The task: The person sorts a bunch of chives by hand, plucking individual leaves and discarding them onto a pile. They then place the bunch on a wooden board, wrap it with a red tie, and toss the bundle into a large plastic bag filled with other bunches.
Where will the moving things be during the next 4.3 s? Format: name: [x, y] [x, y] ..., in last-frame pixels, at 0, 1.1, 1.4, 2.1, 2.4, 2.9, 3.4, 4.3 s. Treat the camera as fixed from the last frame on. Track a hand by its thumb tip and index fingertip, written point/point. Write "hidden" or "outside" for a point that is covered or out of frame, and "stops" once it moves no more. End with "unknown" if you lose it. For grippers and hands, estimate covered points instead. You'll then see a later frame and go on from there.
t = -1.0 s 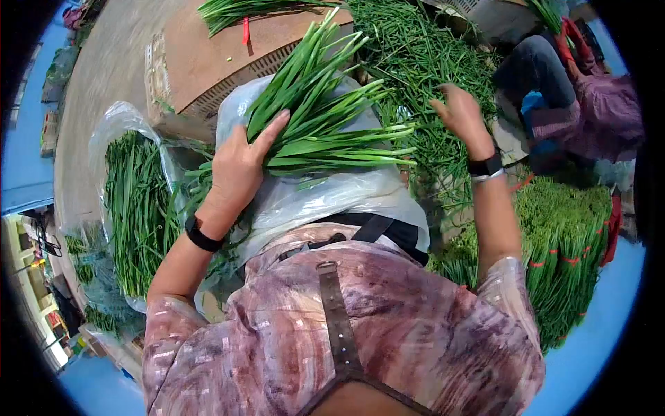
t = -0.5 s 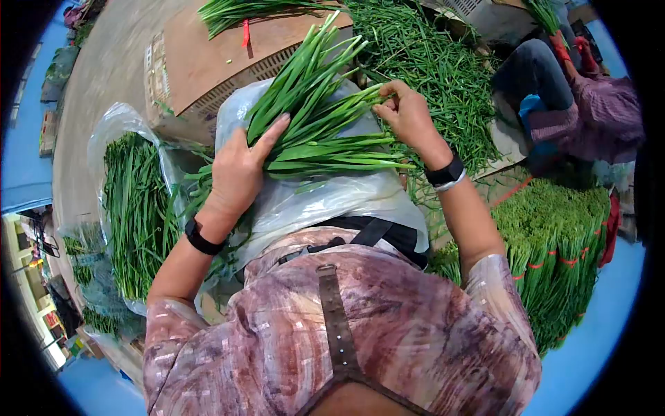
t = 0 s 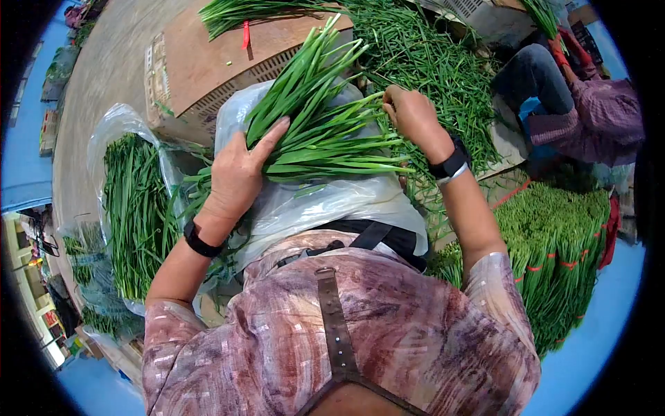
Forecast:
left hand: [261, 151]/[287, 122] [259, 151]/[286, 123] [261, 151]/[289, 122] [261, 151]/[289, 120] [261, 150]/[289, 121] [262, 151]/[288, 119] [264, 154]/[282, 117] [266, 155]/[262, 110]
right hand: [386, 106]/[388, 97] [360, 107]/[374, 111] [369, 98]/[376, 99] [453, 83]/[459, 80] [385, 142]/[376, 132] [378, 132]/[384, 125] [360, 102]/[361, 113] [408, 152]/[402, 146]

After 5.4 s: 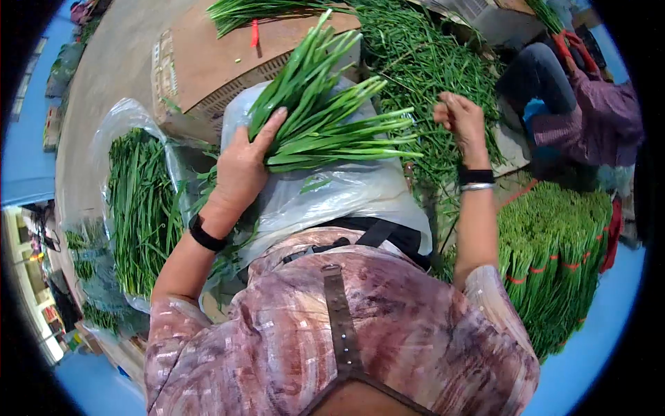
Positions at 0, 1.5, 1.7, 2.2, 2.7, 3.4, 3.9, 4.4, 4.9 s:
loose bunch of green chives: [296, 125] [290, 148] [285, 156] [273, 162] [225, 125] [327, 30] [329, 12] [259, 36] [247, 23]
left hand: [265, 148]/[286, 112] [262, 154]/[287, 130] [261, 155]/[272, 123] [255, 156]/[259, 129] [260, 119]/[263, 78] [295, 22]/outside [286, 81]/[320, 82] [236, 110]/[297, 82] [232, 101]/[303, 64]
right hand: [444, 98]/[439, 98] [365, 129]/[356, 109] [378, 181]/[365, 159] [326, 108]/[327, 77] [291, 186]/[279, 79] [316, 63]/[314, 54] outside [272, 10]/[241, 25] outside/[224, 12]

